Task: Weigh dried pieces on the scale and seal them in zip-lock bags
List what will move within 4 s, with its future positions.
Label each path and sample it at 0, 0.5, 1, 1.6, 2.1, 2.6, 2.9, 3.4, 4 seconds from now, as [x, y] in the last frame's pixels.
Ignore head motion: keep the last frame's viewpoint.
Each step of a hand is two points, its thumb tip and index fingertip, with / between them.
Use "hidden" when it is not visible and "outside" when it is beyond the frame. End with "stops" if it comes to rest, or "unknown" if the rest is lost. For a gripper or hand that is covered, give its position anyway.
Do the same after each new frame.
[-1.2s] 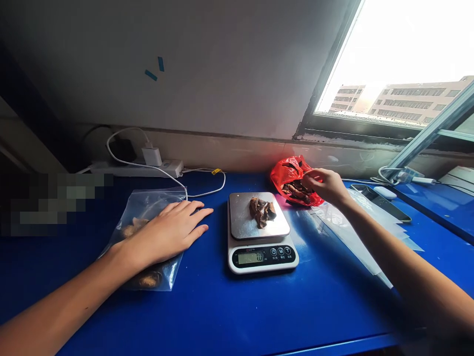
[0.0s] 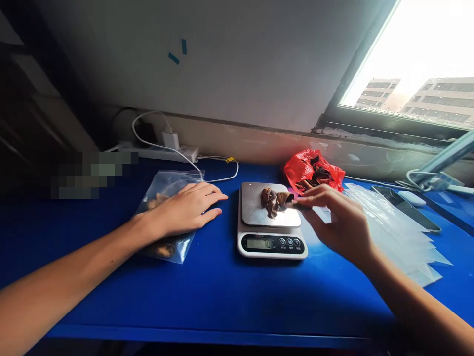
tan and black dried piece: [290, 201] [262, 240] [257, 227] [309, 177] hidden hidden hidden hidden hidden
left hand: [221, 209]/[228, 200] [256, 249]/[264, 224] [248, 236]/[252, 215] [243, 228]/[250, 202] [238, 227]/[251, 206] [236, 237]/[253, 232] [238, 238]/[252, 238] [236, 235]/[250, 235] [234, 238]/[248, 240]
right hand: [300, 207]/[300, 208] [288, 248]/[271, 247] [278, 238]/[267, 230] [319, 181]/[314, 183] [304, 178]/[298, 172] [287, 173]/[292, 172] [314, 177]/[311, 169] [300, 174]/[303, 174] [317, 187]/[322, 182]

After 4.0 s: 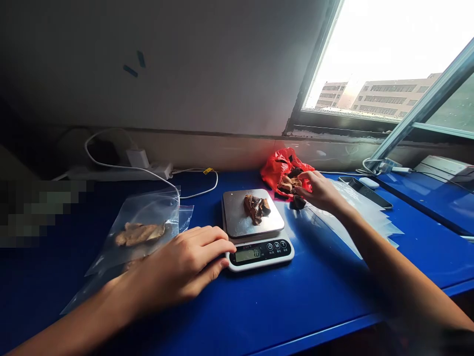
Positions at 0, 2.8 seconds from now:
rounded orange-brown dried piece: [295, 188] [237, 220]
left hand: [222, 258]/[236, 256] [209, 229]/[210, 215]

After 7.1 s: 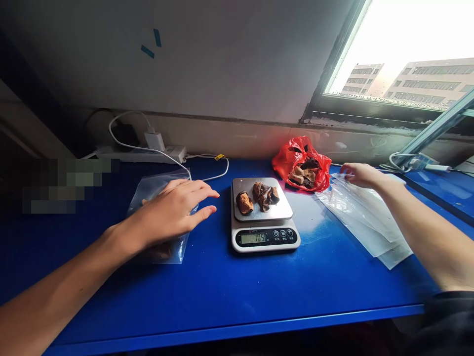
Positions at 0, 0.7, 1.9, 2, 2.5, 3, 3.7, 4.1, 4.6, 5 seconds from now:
clear zip-lock bag with red seal: [364, 205] [371, 191] [225, 318] [222, 324] [218, 314] [233, 313] [249, 251] [223, 273] [208, 233] [211, 234]
left hand: [215, 208]/[219, 199] [219, 211]/[224, 203] [234, 252]/[242, 269] [234, 254]/[241, 275] [232, 243]/[235, 255] [206, 289]/[230, 294] [254, 291]/[256, 225] [253, 316]/[272, 246] [229, 254]/[241, 200] [228, 253]/[241, 204]
right hand: [339, 177]/[340, 175] [378, 155]/[383, 156] [259, 265]/[254, 273] [263, 273]/[257, 284] [272, 281]/[258, 297] [260, 269]/[249, 273] [275, 260]/[273, 273] [260, 298]/[240, 311] [280, 192]/[275, 191] [276, 193]/[272, 183]

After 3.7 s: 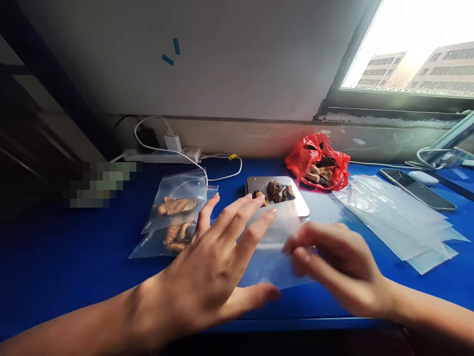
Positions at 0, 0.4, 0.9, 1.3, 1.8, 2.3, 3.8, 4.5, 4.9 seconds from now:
clear zip-lock bag with red seal: [267, 247] [241, 268] [227, 228] [229, 230] [232, 229] [233, 237] [234, 229] [230, 226] [229, 230]
rounded orange-brown dried piece: [259, 197] [259, 197] [259, 197] [259, 197] [259, 197] [259, 197] [259, 197] [270, 200] [250, 237]
small dark dried piece: [289, 193] [289, 193] [289, 193] [289, 193] [293, 201] [259, 231] hidden hidden hidden
left hand: [275, 285]/[275, 221] [273, 311]/[291, 242] [247, 249]/[259, 197] [246, 249]/[259, 200] [247, 250]/[263, 205] [255, 258]/[265, 206] [252, 250]/[263, 202] [249, 246]/[259, 202] [256, 251]/[259, 197]
right hand: [296, 256]/[295, 268] [281, 293]/[262, 304] [297, 189]/[292, 188] [292, 191]/[287, 180] [296, 191]/[291, 187] [275, 240]/[264, 224] [280, 211]/[267, 205] [273, 209]/[270, 211] [269, 241]/[249, 240]

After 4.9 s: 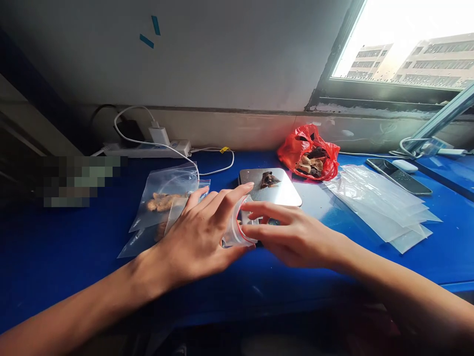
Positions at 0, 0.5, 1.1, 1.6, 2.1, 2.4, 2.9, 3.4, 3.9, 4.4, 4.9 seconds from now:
clear zip-lock bag with red seal: [222, 222] [230, 217] [229, 218] [230, 216] [242, 240] [265, 234] [268, 228] [272, 227] [257, 242] [274, 281] [279, 291]
dark brown dried piece: [269, 180] [267, 183] [275, 191] [238, 215] hidden hidden hidden hidden hidden hidden hidden
left hand: [250, 242]/[252, 188] [252, 241]/[247, 179] [252, 241]/[248, 181] [256, 243]/[243, 181] [234, 188]/[230, 172] [249, 204]/[252, 199] [249, 219]/[243, 225] [243, 216]/[236, 223] [236, 190]/[231, 198] [248, 220]/[244, 226] [249, 227]/[251, 234]
right hand: [263, 230]/[243, 231] [275, 190]/[257, 179] [281, 187]/[271, 186] [258, 239]/[246, 224] [278, 205]/[283, 214] [287, 184]/[293, 189] [286, 182]/[294, 173] [293, 178]/[299, 175] [283, 193]/[281, 187] [263, 223]/[257, 217] [261, 230]/[257, 232]

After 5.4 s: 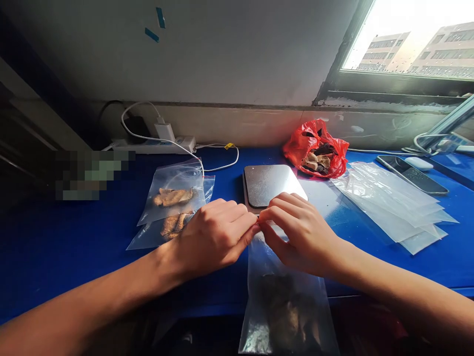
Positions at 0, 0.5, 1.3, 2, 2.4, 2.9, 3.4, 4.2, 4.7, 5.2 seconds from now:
clear zip-lock bag with red seal: [286, 287] [285, 283] [272, 281] [265, 270] [256, 272] [254, 275] [251, 279] [235, 288] [248, 278] [227, 255]
left hand: [257, 227]/[251, 231] [252, 223]/[254, 224] [251, 218]/[252, 224] [249, 214]/[249, 217] [249, 213]/[250, 219] [247, 216]/[249, 221] [250, 216]/[251, 222] [251, 218]/[249, 224] [244, 214]/[243, 221] [222, 194]/[224, 199]
right hand: [263, 225]/[263, 228] [267, 221]/[266, 226] [264, 221]/[266, 227] [270, 216]/[269, 222] [270, 215]/[269, 220] [269, 219]/[268, 225] [266, 218]/[266, 224] [263, 220]/[263, 229] [276, 211]/[275, 217] [285, 198]/[283, 195]

